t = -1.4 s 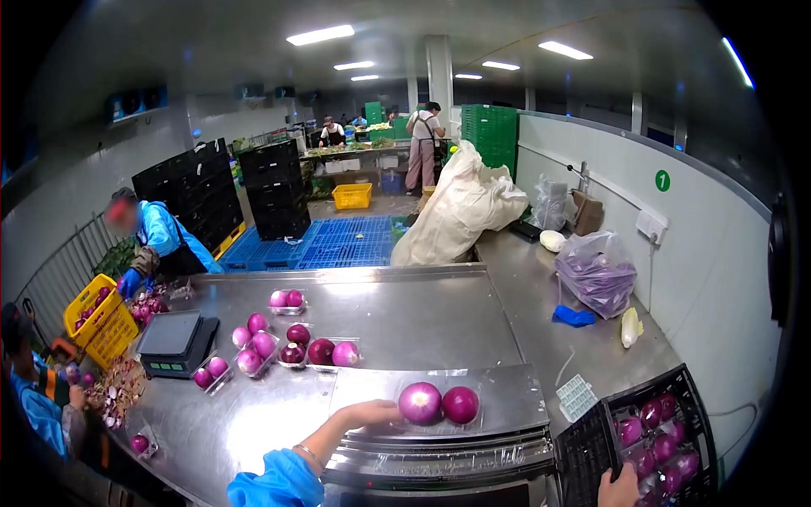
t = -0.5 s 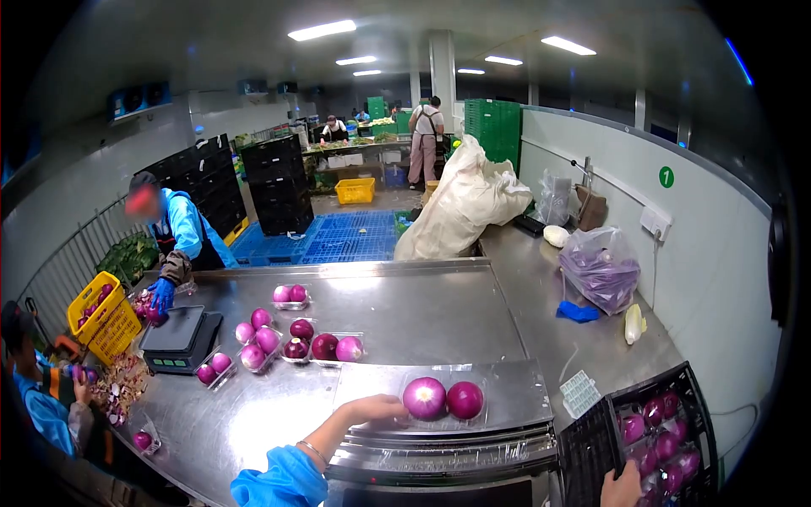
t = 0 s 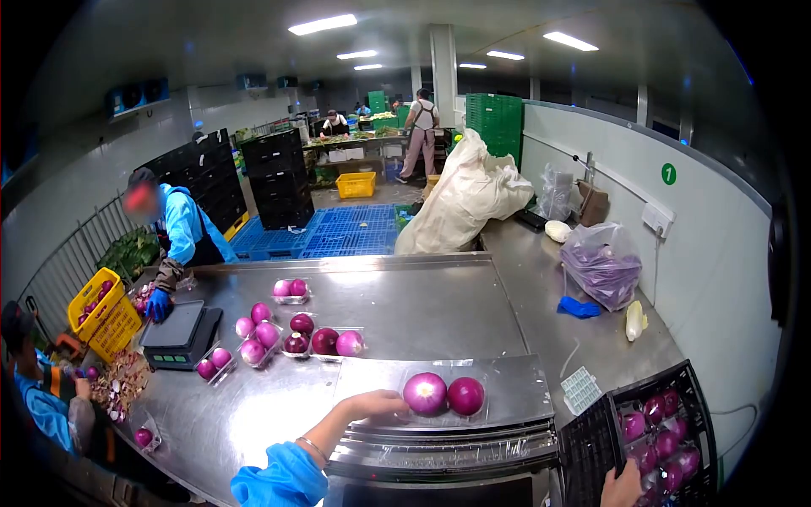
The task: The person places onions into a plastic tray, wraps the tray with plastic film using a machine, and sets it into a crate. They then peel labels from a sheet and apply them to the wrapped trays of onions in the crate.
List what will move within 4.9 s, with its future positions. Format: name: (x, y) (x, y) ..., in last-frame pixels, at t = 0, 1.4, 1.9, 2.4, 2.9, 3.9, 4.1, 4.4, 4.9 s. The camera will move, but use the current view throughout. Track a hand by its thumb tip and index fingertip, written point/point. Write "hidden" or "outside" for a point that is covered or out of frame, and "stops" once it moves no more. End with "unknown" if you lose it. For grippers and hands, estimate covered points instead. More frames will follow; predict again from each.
clear tray of two red onions: (444, 397) (444, 395) (451, 394) (451, 394) (451, 394) (451, 394) (453, 388) (450, 395) (447, 499)
clear plastic wrapping film: (444, 449) (444, 449) (444, 449) (444, 449) (451, 452) (455, 368) (459, 403) (457, 413) (446, 455)
left hand: (408, 406)/(405, 411) (408, 405)/(406, 411) (405, 405)/(399, 386) (415, 418)/(411, 399) (363, 451)/(359, 436) (395, 319)/(413, 325) (425, 363)/(432, 369) (416, 380)/(424, 384) (380, 504)/(385, 504)
right hand: (615, 469)/(626, 463) (614, 464)/(626, 460) (528, 415)/(533, 396) (504, 415)/(502, 394) (551, 422)/(550, 421) (510, 319)/(498, 320) (478, 363)/(469, 370) (487, 375)/(475, 382) (494, 485)/(485, 480)

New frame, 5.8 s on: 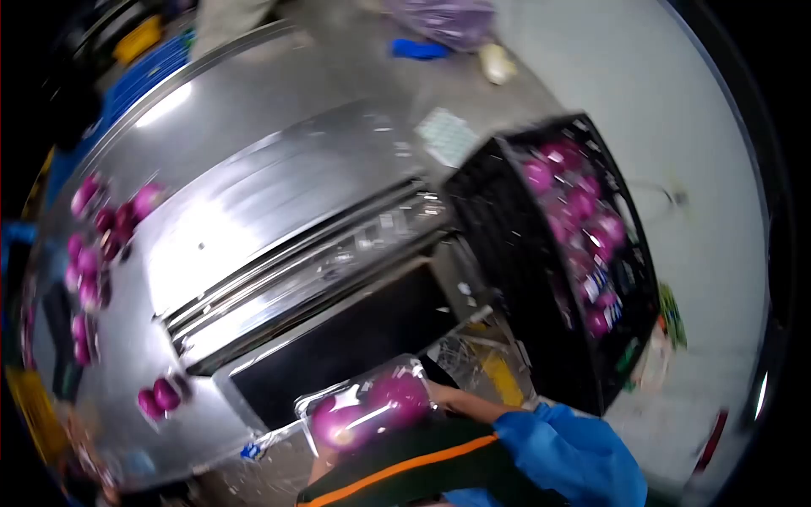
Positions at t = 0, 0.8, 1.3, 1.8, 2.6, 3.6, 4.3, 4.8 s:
clear tray of two red onions: (370, 408) (618, 293) (603, 253) hidden hidden hidden hidden hidden
clear tray of two magenta onions: (160, 398) (160, 398) (160, 398) (160, 398) (115, 355) (285, 196) (285, 196) (311, 256)
clear plastic wrapping film: (323, 276) (323, 276) (323, 276) (323, 276) (323, 276) (321, 268) (290, 182) (316, 243)
left hand: (351, 403)/(352, 397) (504, 305)/(510, 280) (267, 316)/(246, 291) unknown
right hand: (396, 372)/(391, 376) (647, 290)/(631, 279) (616, 262)/(624, 265) unknown

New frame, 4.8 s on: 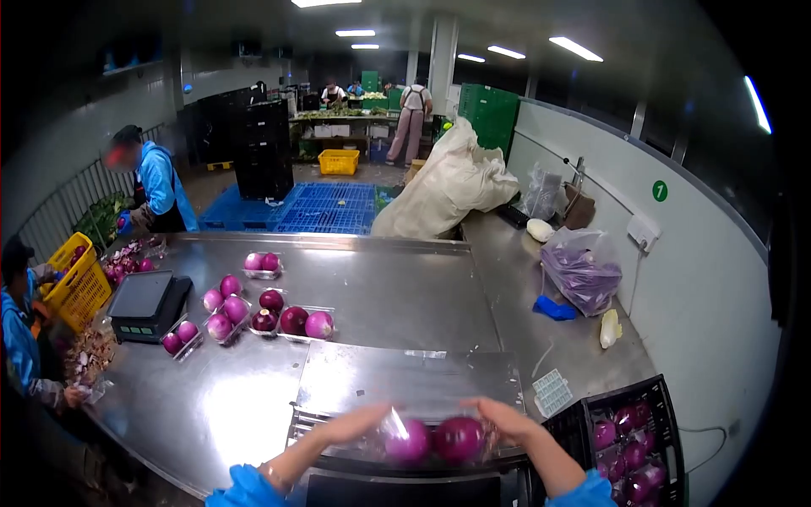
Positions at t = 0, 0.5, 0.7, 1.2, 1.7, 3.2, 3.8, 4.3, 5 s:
clear tray of two magenta onions: (433, 440) (421, 497) (419, 501) outside outside hidden hidden hidden hidden
clear tray of dark and light onions: (305, 323) (305, 323) (305, 323) (305, 323) (305, 323) (305, 323) (308, 303) (312, 281) (425, 394)
clear plastic wrapping film: (431, 433) (412, 447) stops
left hand: (387, 406)/(399, 408) (344, 481)/(351, 488) (330, 487)/(334, 499) outside outside unknown
right hand: (477, 407)/(462, 407) (488, 492)/(475, 497) (513, 498)/outside outside outside/(658, 502) unknown

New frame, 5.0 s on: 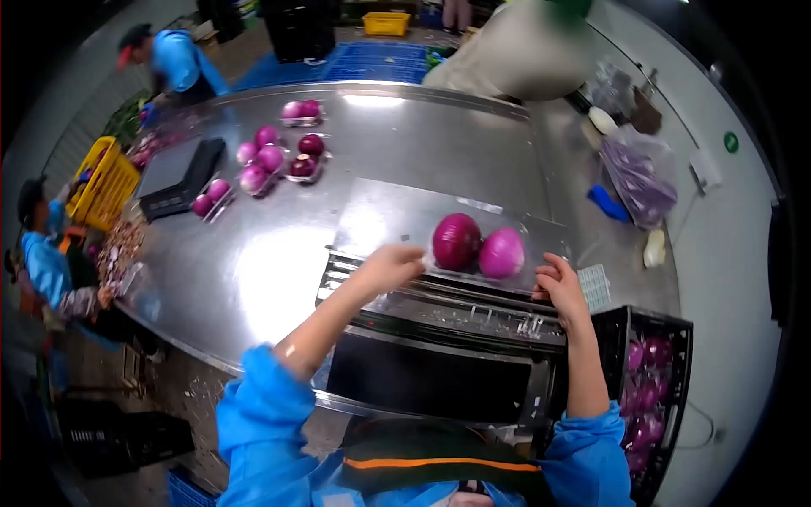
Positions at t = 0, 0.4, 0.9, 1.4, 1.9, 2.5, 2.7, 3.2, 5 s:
clear tray of dark and light onions: (478, 248) (478, 248) (478, 248) (480, 252) (448, 387) (448, 383) (424, 426) (433, 448) hidden
clear plastic wrapping film: (456, 313) (460, 313) (482, 228) (474, 265) (445, 363) (444, 314) stops
left hand: (417, 267)/(421, 256) (400, 296)/(384, 300) (335, 157)/(350, 162) (452, 208)/(457, 216) (392, 351)/(408, 340) (352, 346)/(357, 358) (342, 396)/(342, 408) (413, 392)/(427, 396) unknown
right hand: (549, 280)/(549, 265) (534, 328)/(539, 340) (638, 219)/(637, 225) (519, 223)/(503, 228) (500, 361)/(488, 348) (540, 392)/(532, 404) (507, 430)/(499, 432) (480, 457)/(467, 428) unknown

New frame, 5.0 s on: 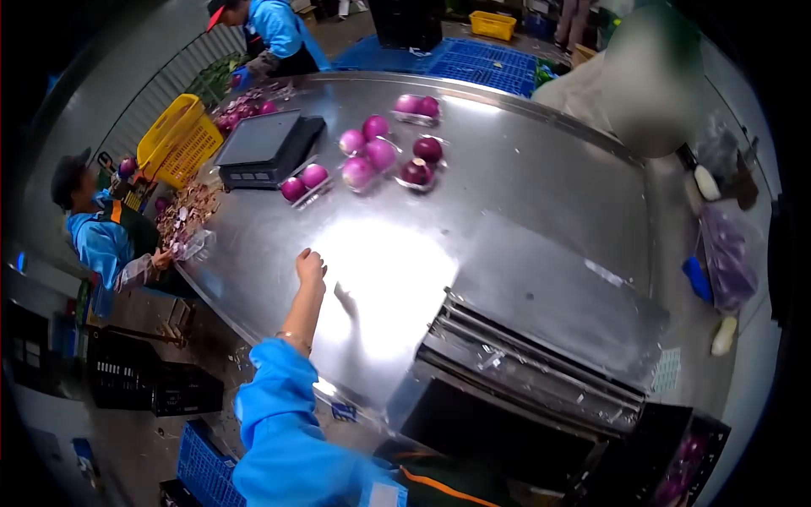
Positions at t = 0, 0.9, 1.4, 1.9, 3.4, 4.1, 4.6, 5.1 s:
clear tray of two light purple onions: (369, 165) (346, 185) (557, 278) (607, 332) (601, 388) (524, 454) (497, 476) (520, 487)
clear plastic wrapping film: (526, 374) (526, 374) (526, 374) (544, 380) (579, 360) (546, 366) stops

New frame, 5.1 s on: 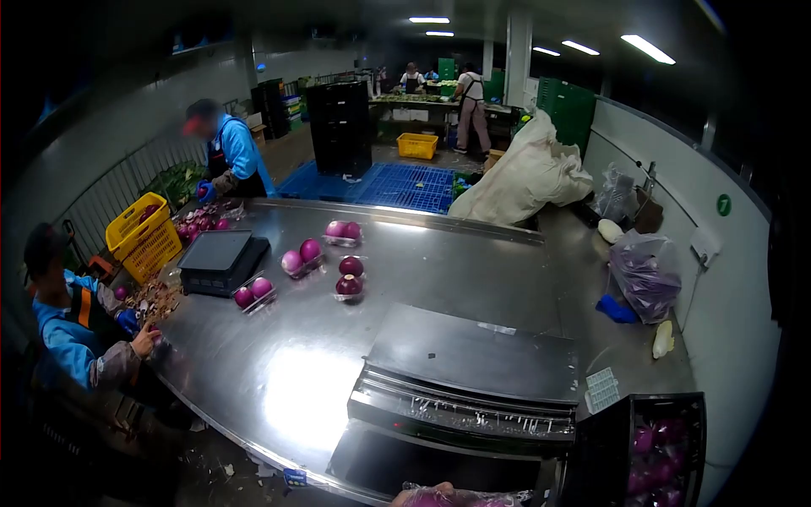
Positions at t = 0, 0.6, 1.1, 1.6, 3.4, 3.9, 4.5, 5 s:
clear tray of two light purple onions: (466, 498) (614, 506) hidden hidden hidden hidden hidden hidden
left hand: (449, 471)/(467, 475) (574, 504)/(582, 489) outside outside outside outside/(356, 503) (301, 489)/(290, 483) unknown
right hand: (525, 489)/(505, 481) outside unknown

